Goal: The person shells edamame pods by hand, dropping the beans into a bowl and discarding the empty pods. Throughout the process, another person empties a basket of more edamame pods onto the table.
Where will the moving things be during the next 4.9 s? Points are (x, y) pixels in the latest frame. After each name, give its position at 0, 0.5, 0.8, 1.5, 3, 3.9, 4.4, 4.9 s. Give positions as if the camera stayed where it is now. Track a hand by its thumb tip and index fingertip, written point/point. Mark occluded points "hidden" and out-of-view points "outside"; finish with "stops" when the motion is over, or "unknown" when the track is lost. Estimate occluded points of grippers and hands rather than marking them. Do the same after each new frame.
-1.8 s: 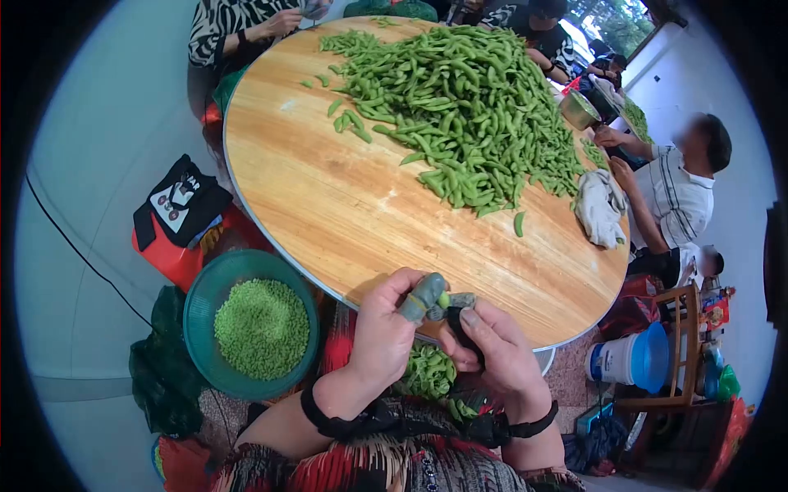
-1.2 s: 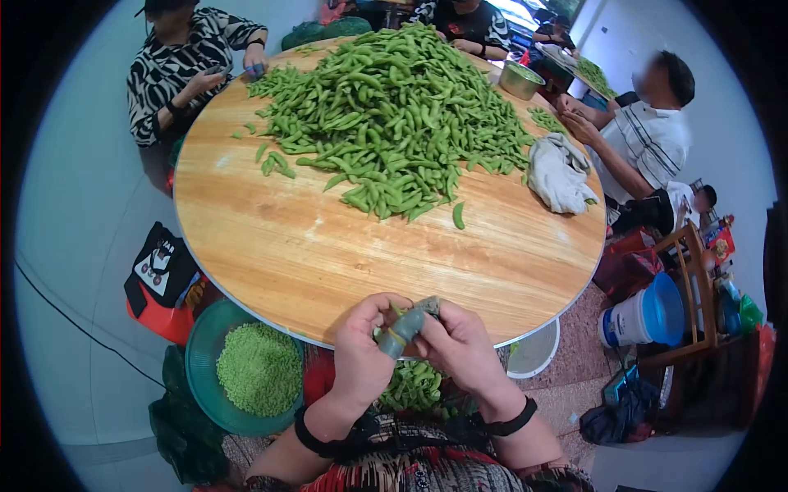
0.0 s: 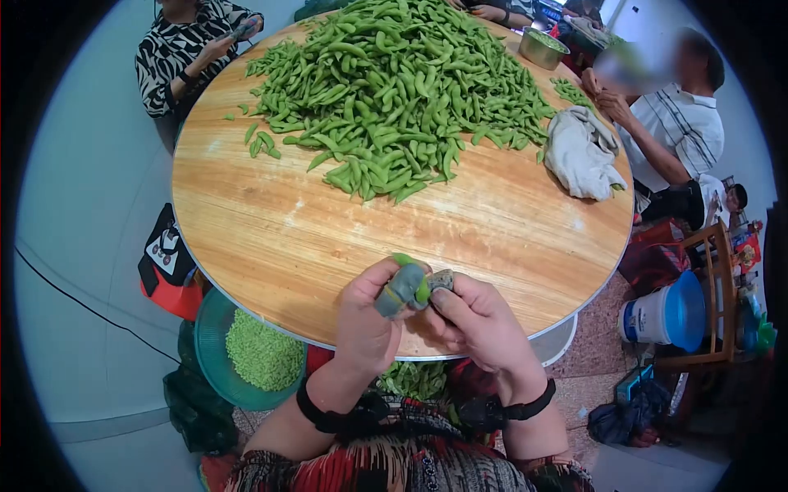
green edamame pod: (416, 278) (419, 264) (419, 269) (412, 309) (388, 282) (387, 288) (425, 343) (438, 336)
green edamame pod: hidden hidden hidden hidden hidden hidden (443, 203) (395, 298)
left hand: (412, 283)/(416, 268) (419, 295)/(415, 250) (408, 292)/(417, 251) (389, 291)/(398, 247) (390, 308)/(383, 289) (370, 295)/(378, 266) (411, 343)/(430, 331) (395, 316)/(404, 296)
right hand: (440, 291)/(433, 312) (440, 291)/(440, 306) (423, 284)/(426, 281) (419, 272)/(415, 284) (411, 313)/(410, 337) (432, 219)/(441, 230) (463, 222)/(476, 222) (441, 310)/(434, 324)

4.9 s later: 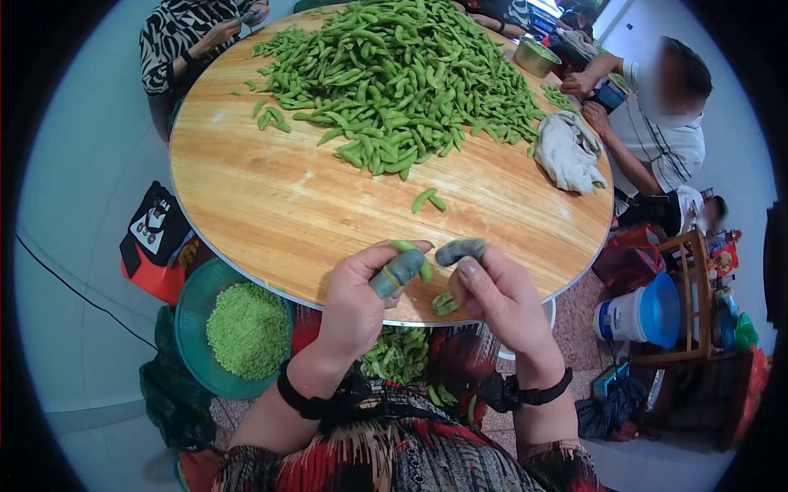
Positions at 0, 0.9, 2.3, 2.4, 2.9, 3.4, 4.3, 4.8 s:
green edamame pod: (415, 255) (410, 236) (425, 267) (425, 260) (413, 221) (434, 238) (422, 250) (423, 235)
handful of shelled beans: hidden (399, 252) hidden hidden (399, 227) (391, 262) (400, 281) (392, 265)
left hand: (415, 272)/(422, 254) (428, 256)/(419, 238) (418, 255)/(426, 224) (420, 247)/(429, 217) (407, 239)/(416, 225) (409, 258)/(421, 237) (435, 275)/(428, 266) (423, 266)/(419, 248)
right hand: (463, 261)/(453, 277) (437, 260)/(433, 273) (433, 232)/(432, 223) (444, 219)/(442, 215) (438, 224)/(444, 219) (453, 256)/(454, 258) (442, 278)/(431, 281) (444, 258)/(440, 286)

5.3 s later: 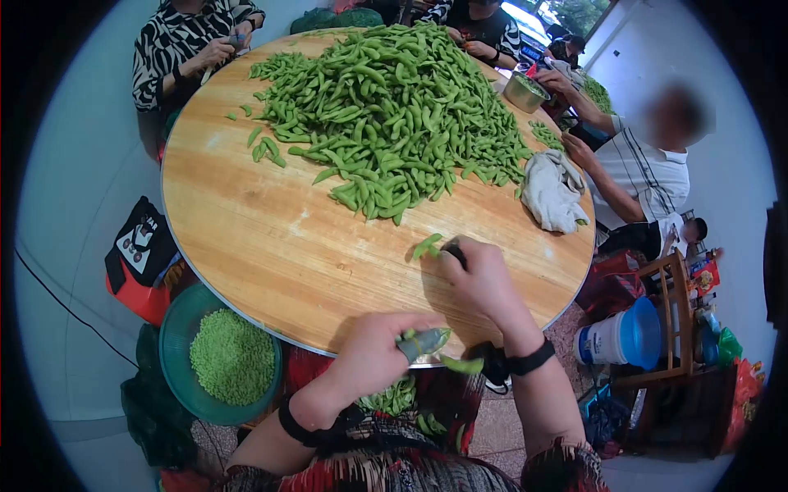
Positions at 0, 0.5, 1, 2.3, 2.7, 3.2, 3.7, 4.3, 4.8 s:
green edamame pod: (425, 245) (402, 291) (420, 295) (411, 356) hidden hidden hidden hidden hidden
short green edamame pod: (436, 252) hidden hidden (430, 291) (417, 320) (408, 313) (411, 314) hidden hidden
handful of shelled beans: (409, 335) hidden hidden (392, 302) (383, 313) (388, 322) (378, 307) hidden hidden
left hand: (433, 349)/(450, 331) (413, 306)/(418, 289) (426, 316)/(435, 296) (423, 317)/(432, 288) (410, 313)/(416, 301) (418, 326)/(418, 315) (399, 308)/(411, 294) (181, 295)/(177, 274) (324, 363)/(345, 335)
right hand: (447, 255)/(459, 258) (450, 311)/(439, 332) (445, 315)/(438, 325) (441, 308)/(451, 312) (438, 328)/(429, 346) (426, 330)/(424, 337) (421, 317)/(418, 329) (399, 201)/(403, 180) (395, 232)/(407, 220)

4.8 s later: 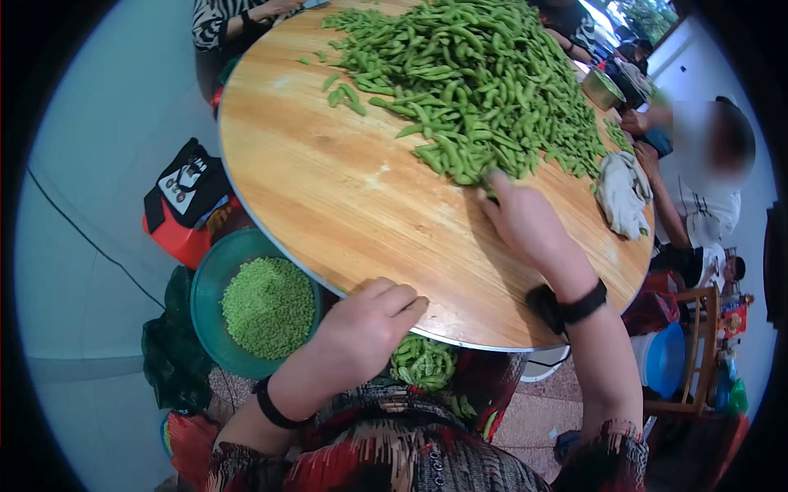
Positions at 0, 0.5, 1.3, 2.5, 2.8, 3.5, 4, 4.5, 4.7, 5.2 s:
green edamame pod: hidden (518, 234) (510, 265) (515, 300) (504, 264) (502, 268) (484, 283) (487, 270) (488, 269) hidden
green edamame pod: hidden (516, 220) (516, 220) (516, 220) (516, 220) (516, 220) (516, 220) (516, 220) (516, 220) (509, 254)
left hand: (392, 331)/(421, 303) (394, 324)/(422, 306) (377, 312)/(408, 294) (520, 299)/(521, 294) (504, 291)/(495, 243) (487, 280)/(499, 260) (487, 288)/(490, 285) (487, 295)/(494, 277) (479, 291)/(494, 277) (499, 334)/(522, 315)
right hand: (485, 202)/(497, 191) (530, 249)/(543, 254) (516, 291)/(512, 293) (517, 315)/(507, 327) (512, 295)/(505, 312) (512, 288)/(502, 287) (504, 310)/(489, 328) (511, 293)/(503, 314) (506, 288)/(496, 309) (512, 220)/(525, 229)

